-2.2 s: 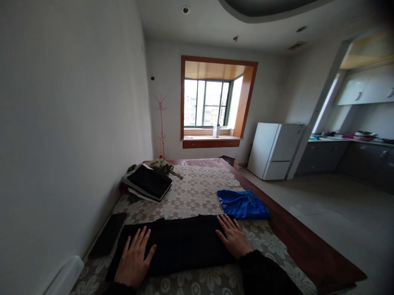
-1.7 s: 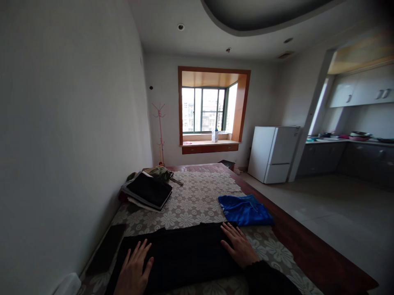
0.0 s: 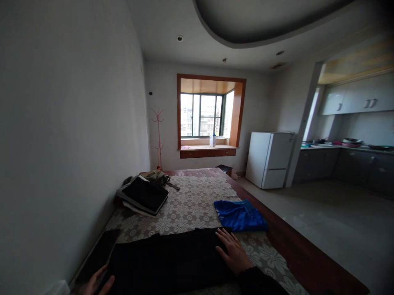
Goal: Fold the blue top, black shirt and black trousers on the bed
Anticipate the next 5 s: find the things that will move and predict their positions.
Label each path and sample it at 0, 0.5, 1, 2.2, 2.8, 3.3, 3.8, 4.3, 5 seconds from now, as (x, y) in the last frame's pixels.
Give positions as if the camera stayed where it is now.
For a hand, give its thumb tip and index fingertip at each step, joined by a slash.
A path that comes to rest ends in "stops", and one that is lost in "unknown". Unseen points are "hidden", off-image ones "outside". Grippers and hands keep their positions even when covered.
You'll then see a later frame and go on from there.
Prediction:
plain black garment: hidden hidden hidden (206, 254) (208, 257) (210, 249) (211, 218) (226, 196) (231, 199)
right hand: (217, 247)/(214, 233) (217, 247)/(214, 234) (220, 241)/(208, 234) (231, 251)/(223, 232) (230, 249)/(226, 226) (231, 250)/(226, 236) (225, 199)/(224, 193) (229, 180)/(230, 177) (236, 183)/(239, 181)

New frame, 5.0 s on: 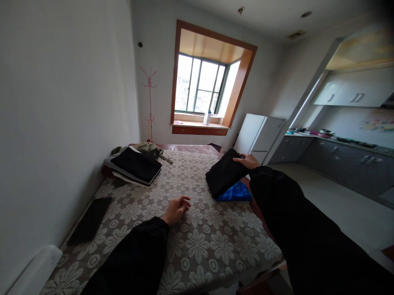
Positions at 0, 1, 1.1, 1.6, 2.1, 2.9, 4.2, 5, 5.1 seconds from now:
plain black garment: (226, 173) (232, 183) (231, 185) (239, 188) stops
black trousers with white waistband: (137, 164) (137, 164) (137, 164) (137, 164) (137, 164) (137, 164) (176, 204) (181, 235) (183, 230)
left hand: (188, 204)/(191, 202) (188, 203)/(190, 197) (189, 203)/(190, 197) (188, 204)/(190, 198) (189, 205)/(191, 202) (163, 191)/(164, 181) (180, 214)/(187, 201) (151, 252)/(156, 239) (153, 259)/(158, 243)
right hand: (233, 159)/(236, 157) (243, 176)/(244, 172) (243, 178)/(245, 174) (212, 181)/(211, 176) (212, 182)/(213, 176) (211, 188)/(209, 181) (190, 197)/(190, 202) (197, 240)/(200, 216) (179, 267)/(179, 235)

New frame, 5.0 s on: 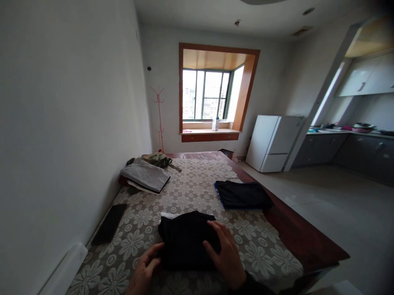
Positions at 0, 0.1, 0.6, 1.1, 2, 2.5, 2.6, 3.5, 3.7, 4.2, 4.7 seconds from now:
black trousers with white waistband: (187, 240) (190, 236) (188, 236) (204, 255) (203, 251) (181, 210) (180, 214) (184, 213) (185, 213) (181, 239) (183, 238)
left hand: (159, 254)/(165, 243) (162, 261)/(167, 247) (165, 258)/(163, 237) (141, 272)/(136, 252) unknown
right hand: (203, 245)/(205, 222) (186, 271)/(185, 240) (210, 228)/(209, 216) unknown

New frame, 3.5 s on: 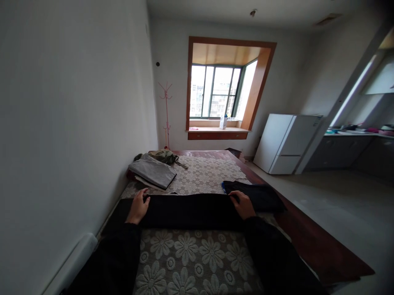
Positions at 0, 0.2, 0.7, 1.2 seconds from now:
black trousers with white waistband: (190, 211) (191, 211) (188, 238) (188, 236)
left hand: (148, 197)/(149, 190) (148, 196)/(149, 191) (119, 216)/(124, 212) (146, 203)/(147, 199)
right hand: (231, 197)/(229, 196) (235, 201)/(233, 201) (264, 216)/(259, 219) (232, 201)/(233, 200)

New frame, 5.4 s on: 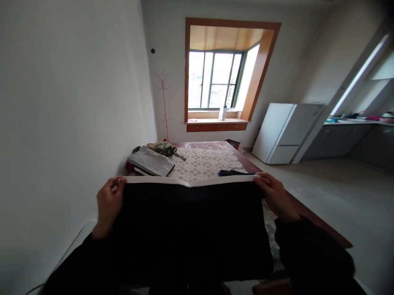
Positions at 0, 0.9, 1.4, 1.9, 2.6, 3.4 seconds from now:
black trousers with white waistband: (190, 232) (191, 226) (189, 223) (191, 229) (190, 206) (188, 202)
left hand: (125, 179)/(124, 178) (143, 193)/(137, 185) (120, 252)/(115, 262) (115, 260)/(111, 265) (126, 207)/(126, 204) (157, 191)/(156, 183)
right hand: (254, 179)/(254, 178) (238, 198)/(239, 187) (257, 262)/(263, 275) (275, 257)/(274, 266) (258, 201)/(255, 199) (219, 188)/(218, 179)

